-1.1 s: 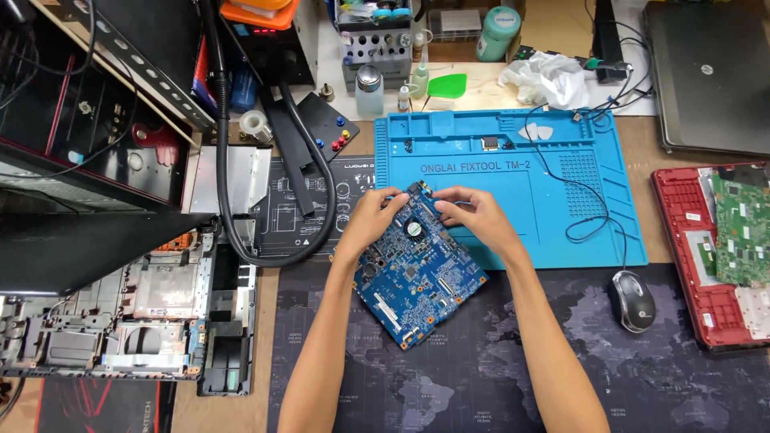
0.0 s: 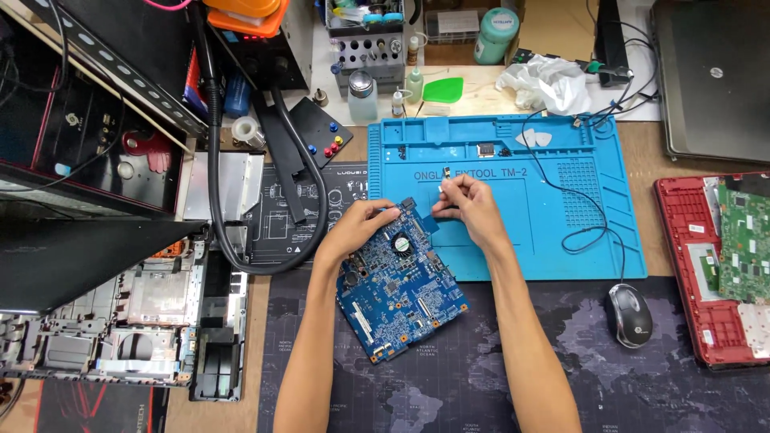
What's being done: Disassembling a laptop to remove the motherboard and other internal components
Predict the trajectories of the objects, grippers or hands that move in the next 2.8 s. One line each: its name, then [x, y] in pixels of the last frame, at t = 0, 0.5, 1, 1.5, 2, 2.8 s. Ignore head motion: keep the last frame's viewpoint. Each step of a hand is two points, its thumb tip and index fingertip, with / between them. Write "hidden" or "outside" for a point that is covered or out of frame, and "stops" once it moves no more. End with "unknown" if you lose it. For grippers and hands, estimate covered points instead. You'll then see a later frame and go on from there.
blue laptop motherboard with fan: [397, 283] [402, 280] [402, 279] [387, 263] [355, 266] [424, 254]
small silver metal bracket: [446, 173] [544, 137] [553, 132] [548, 138] stops
left hand: [398, 210]/[406, 212] [400, 209]/[406, 214] [398, 206]/[403, 209] [396, 200]/[425, 202] [391, 204]/[414, 187] [362, 263]/[362, 251]
right hand: [443, 183]/[444, 191] [544, 144]/[549, 141] [551, 152]/[558, 136] [423, 246]/[421, 223] [428, 263]/[421, 265] [483, 274]/[486, 259]

